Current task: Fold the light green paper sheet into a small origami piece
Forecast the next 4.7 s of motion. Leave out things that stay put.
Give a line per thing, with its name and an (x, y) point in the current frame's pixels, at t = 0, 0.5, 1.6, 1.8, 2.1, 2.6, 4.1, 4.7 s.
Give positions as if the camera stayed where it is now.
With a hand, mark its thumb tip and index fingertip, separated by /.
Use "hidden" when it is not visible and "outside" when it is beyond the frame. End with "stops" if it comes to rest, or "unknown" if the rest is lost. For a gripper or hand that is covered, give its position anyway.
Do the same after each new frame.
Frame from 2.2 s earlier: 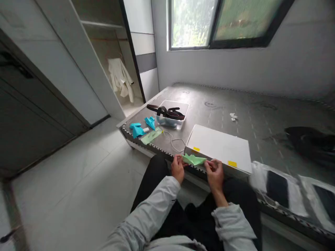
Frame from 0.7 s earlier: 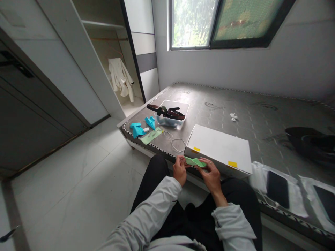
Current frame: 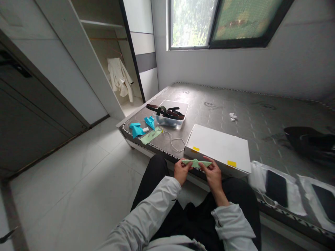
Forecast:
left hand: (193, 162)/(191, 163) (193, 162)/(191, 159) (198, 167)/(195, 164) (197, 166)/(195, 164) (194, 164)/(192, 162) (190, 159)/(188, 159) (187, 156)/(187, 154) (188, 157)/(189, 155)
right hand: (200, 163)/(202, 156) (202, 161)/(200, 160) (197, 164)/(196, 165) (197, 163)/(197, 167) (201, 161)/(199, 163) (207, 159)/(201, 162) (202, 159)/(200, 157) (202, 159)/(202, 155)

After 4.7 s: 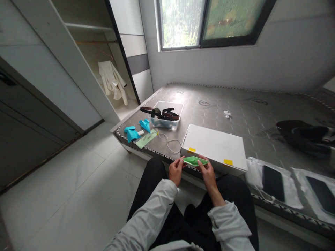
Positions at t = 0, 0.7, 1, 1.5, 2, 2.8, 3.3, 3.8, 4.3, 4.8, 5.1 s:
left hand: (184, 158)/(185, 156) (187, 165)/(187, 163) (185, 164)/(186, 162) (186, 161)/(188, 165) stops
right hand: (198, 160)/(198, 156) (194, 162)/(195, 158) (192, 164)/(194, 157) (193, 163)/(193, 163) stops

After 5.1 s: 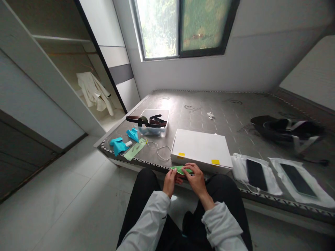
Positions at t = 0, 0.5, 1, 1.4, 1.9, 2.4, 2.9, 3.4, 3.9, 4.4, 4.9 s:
light green paper sheet: (180, 170) (179, 170) (179, 170) (179, 170) (179, 170) (178, 170) (178, 169) (179, 170) (181, 170) (174, 168) (177, 184)
left hand: (177, 167)/(179, 171) (176, 167)/(179, 171) (176, 167)/(178, 172) (176, 167)/(179, 172) (176, 167)/(179, 172) (174, 166)/(177, 171) (174, 167)/(175, 171) (179, 172)/(178, 170) (169, 166)/(170, 165) (158, 165)/(158, 164) (160, 165)/(161, 166)
right hand: (182, 168)/(182, 169) (182, 168)/(182, 169) (183, 168)/(182, 168) (183, 168)/(182, 169) (183, 167)/(182, 169) (182, 168)/(181, 170) (182, 169)/(181, 171) (182, 169)/(183, 170) (190, 163)/(190, 165) (191, 163)/(194, 163) (177, 175)/(177, 176)

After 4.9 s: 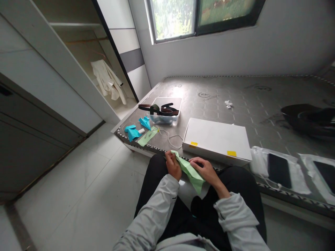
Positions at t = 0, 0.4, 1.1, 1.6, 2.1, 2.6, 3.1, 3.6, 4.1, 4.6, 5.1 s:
light green paper sheet: (189, 172) (190, 166) (202, 167) (194, 162) (190, 162) (192, 157) (184, 152) (199, 166) (195, 159) (202, 159) (205, 154)
left hand: (173, 153)/(174, 153) (171, 151)/(171, 150) (188, 160)/(189, 156) (184, 156)/(183, 154) (176, 152)/(176, 149) (178, 155)/(179, 153) (169, 156)/(170, 156) (195, 179)/(200, 181) (200, 183)/(205, 171) (193, 169)/(199, 167) (192, 164)/(195, 164)
right hand: (190, 163)/(189, 164) (197, 156)/(196, 159) (207, 159)/(203, 154) (209, 154)/(202, 149) (208, 154)/(204, 152) (205, 155)/(203, 153) (215, 150)/(209, 150) (203, 157)/(192, 156) (198, 161)/(193, 158) (203, 156)/(201, 151) (203, 155)/(201, 152)

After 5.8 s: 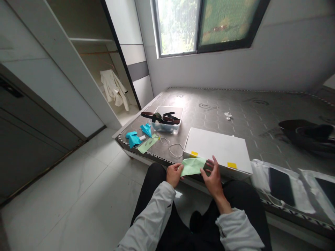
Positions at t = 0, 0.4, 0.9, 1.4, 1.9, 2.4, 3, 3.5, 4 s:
light green paper sheet: (193, 166) (195, 168) (203, 167) (201, 167) (198, 167) (200, 166) (190, 169) (188, 168) (186, 167)
left hand: (185, 165)/(185, 165) (183, 164)/(189, 162) (189, 176)/(195, 164) (191, 173)/(195, 171) (189, 167)/(188, 165) (187, 171)/(188, 162) (187, 168)/(187, 167) stops
right hand: (200, 169)/(208, 156) (199, 171)/(195, 162) (203, 165)/(201, 164) (203, 165)/(203, 165) (201, 166)/(198, 167) (199, 167)/(200, 167) (196, 170)/(199, 165) (188, 174)/(188, 164) (188, 176)/(187, 165)

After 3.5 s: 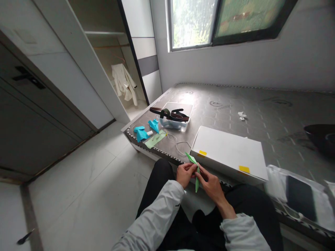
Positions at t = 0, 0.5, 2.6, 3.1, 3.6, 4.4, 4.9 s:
light green paper sheet: (195, 167) (194, 166) (200, 174) stops
left hand: (197, 165)/(197, 165) (195, 165)/(196, 165) (189, 166)/(196, 163) (198, 169)/(199, 168) (195, 167)/(195, 168) (194, 167)/(193, 168) (197, 169)/(197, 169)
right hand: (196, 173)/(196, 163) (196, 175)/(194, 163) (207, 168)/(203, 171) (209, 167)/(209, 173) (211, 166)/(211, 171) (208, 167)/(207, 167) (207, 168)/(206, 164)

